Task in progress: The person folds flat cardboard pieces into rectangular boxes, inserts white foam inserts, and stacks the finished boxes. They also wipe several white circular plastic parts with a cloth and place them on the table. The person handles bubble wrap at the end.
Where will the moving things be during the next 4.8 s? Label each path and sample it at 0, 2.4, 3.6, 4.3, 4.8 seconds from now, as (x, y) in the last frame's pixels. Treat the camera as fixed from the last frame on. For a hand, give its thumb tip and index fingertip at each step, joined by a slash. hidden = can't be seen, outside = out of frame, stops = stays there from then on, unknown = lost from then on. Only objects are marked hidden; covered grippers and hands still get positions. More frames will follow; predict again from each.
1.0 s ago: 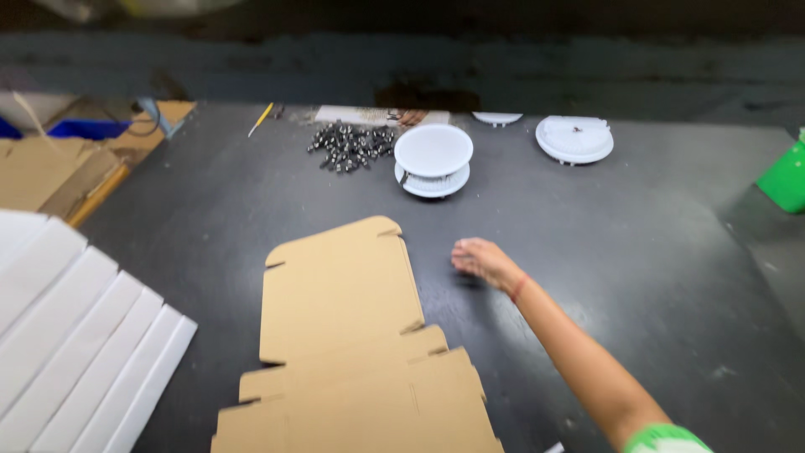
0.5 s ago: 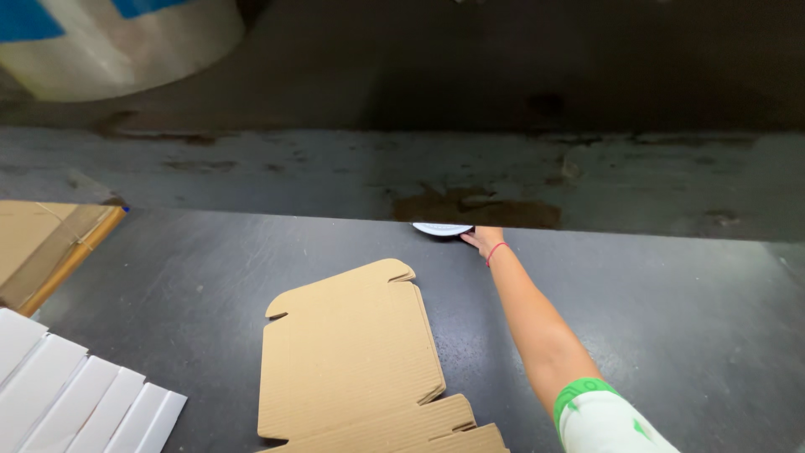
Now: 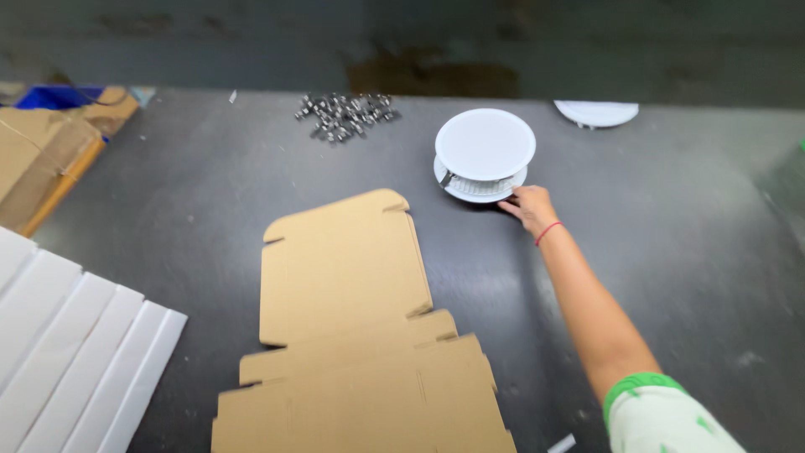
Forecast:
white round plastic light: (485, 143) (759, 348) (759, 348) (766, 351) (746, 431)
white round plastic light: (482, 186) (713, 400) stops
left hand: (209, 435)/(194, 422) (449, 330)/(441, 311) (676, 387)/(638, 373) (684, 339)/(662, 332) (650, 423)/(641, 418)
right hand: (510, 184)/(504, 185) outside outside outside outside

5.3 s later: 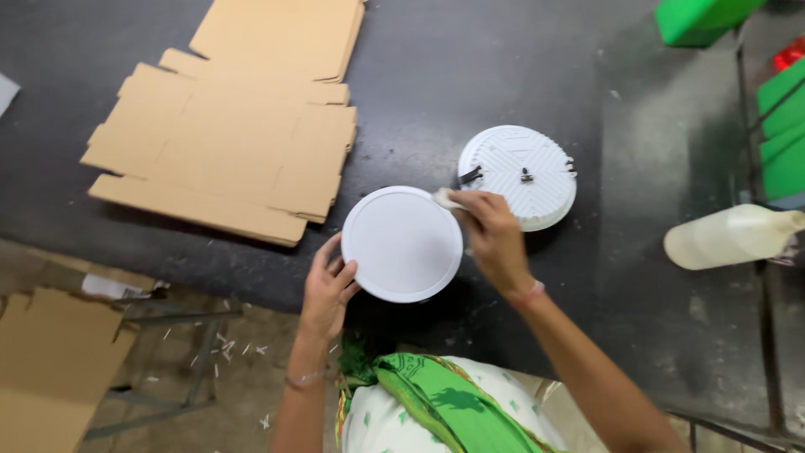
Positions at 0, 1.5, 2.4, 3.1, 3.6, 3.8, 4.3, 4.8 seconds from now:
white round plastic light: (517, 175) (517, 175) (515, 178) (649, 326) (582, 299) (588, 303) (590, 306) (595, 306)
off-white wiping cloth: (447, 199) (414, 199) (539, 304) (748, 366) (640, 286) (565, 246) (553, 326) (618, 338)
left hand: (354, 267)/(342, 241) (357, 258)/(361, 228) (470, 216)/(501, 173) (602, 334)/(597, 302) (527, 285)/(531, 262) (525, 286)/(531, 263) (526, 282)/(531, 268) (534, 294)/(534, 266)
right hand: (461, 217)/(454, 197) (425, 227)/(405, 201) (566, 339)/(549, 305) (752, 376)/(778, 350) (635, 307)/(638, 274) (577, 286)/(566, 252) (578, 374)/(559, 333) (629, 370)/(623, 336)

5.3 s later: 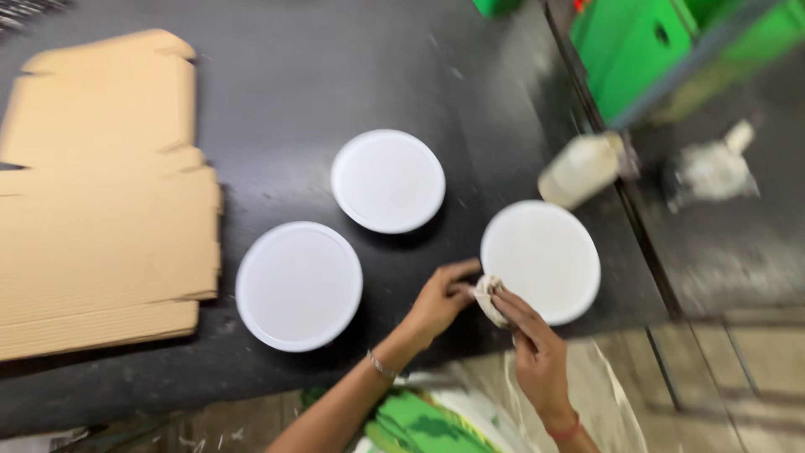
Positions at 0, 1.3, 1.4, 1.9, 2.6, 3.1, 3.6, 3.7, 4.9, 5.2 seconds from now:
white round plastic light: (541, 260) (508, 243) stops
white round plastic light: (387, 181) (408, 179) (411, 181) (412, 186) (414, 185) (421, 180) (421, 181) (421, 179) (413, 185) (411, 184)
off-white wiping cloth: (492, 299) (343, 201) (366, 224) (369, 137) (372, 150) (340, 161) (344, 151) (342, 157) (374, 175) (442, 147)
left hand: (475, 294)/(479, 267) (336, 168)/(349, 173) (342, 169)/(355, 176) (355, 187)/(359, 183) (366, 206)/(354, 185) (374, 197)/(353, 177) (377, 198)/(354, 177) (377, 199)/(355, 178) (365, 199)/(364, 188) (362, 199)/(361, 188)
right hand: (516, 326)/(495, 297) (385, 210)/(348, 201) (406, 232)/(367, 224) (391, 152)/(371, 139) (383, 170)/(376, 160) (357, 171)/(351, 169) (362, 166)/(356, 164) (360, 167)/(355, 164) (400, 186)/(383, 177) (457, 167)/(448, 158)

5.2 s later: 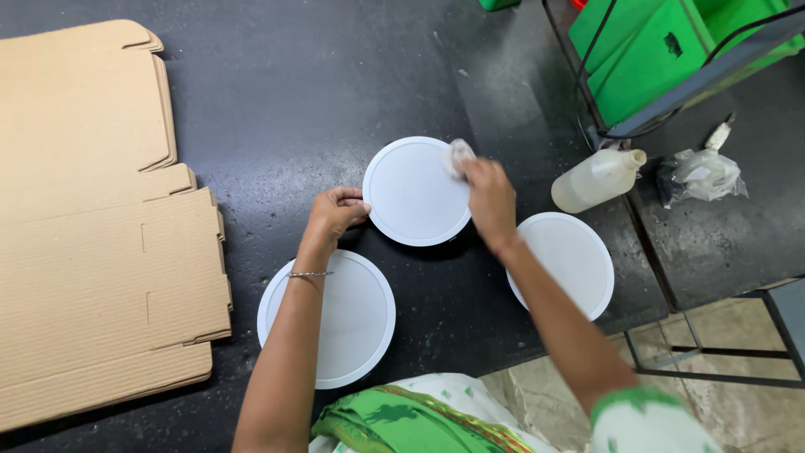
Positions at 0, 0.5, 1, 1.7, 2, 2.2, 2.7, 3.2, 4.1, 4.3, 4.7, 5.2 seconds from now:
white round plastic light: (331, 318) (331, 318) (329, 318) (401, 239) (409, 235) stops
white round plastic light: (419, 191) (444, 153) (459, 133) stops
off-white wiping cloth: (459, 157) (431, 276) (625, 305) (627, 237) (612, 237) hidden hidden hidden hidden hidden hidden hidden
foldable cardboard box: (101, 226) (101, 226) (101, 226) (101, 226) (101, 226) (101, 226) (98, 235) (93, 243) (110, 242) (147, 227) (96, 226) (116, 268)
left hand: (367, 207)/(364, 195) (408, 191)/(395, 170) (278, 318)/(244, 299) (358, 228)/(326, 213) (256, 286)/(211, 274) (50, 337)/outside outside outside outside (11, 215)/(19, 221) outside (53, 275)/(48, 244)
right hand: (471, 176)/(461, 165) (452, 291)/(432, 276) (631, 303)/(641, 294) (627, 249)/(636, 239) (556, 243)/(557, 230) (411, 287)/(406, 267) (239, 287)/(267, 253) (267, 282)/(268, 260) (177, 212)/(191, 206) (182, 172)/(186, 182) (134, 195)/(148, 175) (156, 243)/(182, 207)

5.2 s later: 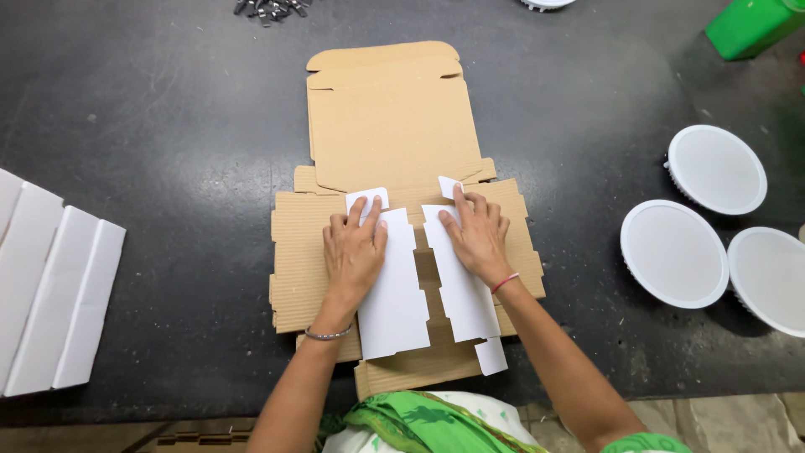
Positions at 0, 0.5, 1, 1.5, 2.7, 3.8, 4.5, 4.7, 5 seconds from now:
foldable cardboard box: (409, 233) (407, 228) (408, 241) (416, 247) (414, 241) (418, 242) (422, 245) (420, 234) (427, 230)
left hand: (382, 228)/(377, 203) (360, 193)/(369, 207) (315, 173)/(333, 214) (309, 404)/(303, 381) (289, 232)/(310, 211) (367, 256)/(339, 230) (362, 250)/(330, 218) (365, 253)/(325, 224) (384, 310)/(358, 297)
right hand: (444, 218)/(460, 192) (429, 215)/(430, 206) (480, 160)/(463, 188) (566, 342)/(546, 341) (469, 343)/(454, 335) (446, 359)/(404, 343) (438, 365)/(432, 355) (411, 363)/(418, 334) (466, 336)/(450, 309)

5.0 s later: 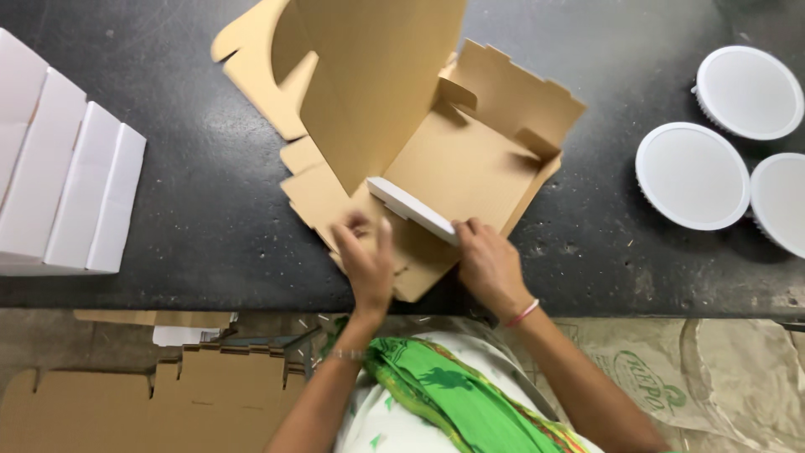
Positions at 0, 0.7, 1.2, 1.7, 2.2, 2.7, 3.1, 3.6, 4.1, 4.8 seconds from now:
foldable cardboard box: (434, 145) (442, 140) (420, 149) (425, 140) (425, 134) (403, 122) (412, 136) (431, 152) (444, 107) (408, 136)
left hand: (390, 224)/(365, 213) (440, 225)/(428, 216) (304, 122)/(308, 73) (423, 236)/(424, 234) (447, 246)/(443, 238) (418, 224)/(395, 187) (430, 220)/(423, 211) (454, 225)/(435, 235) (502, 214)/(470, 146) (462, 234)/(467, 219)
right hand: (471, 253)/(456, 227) (471, 237)/(476, 229) (468, 216)/(456, 195) (513, 180)/(485, 170) (498, 176)/(467, 182) (459, 159)/(428, 154) (460, 200)/(442, 180) (463, 223)/(470, 203) (541, 131)/(553, 100) (637, 186)/(661, 159)

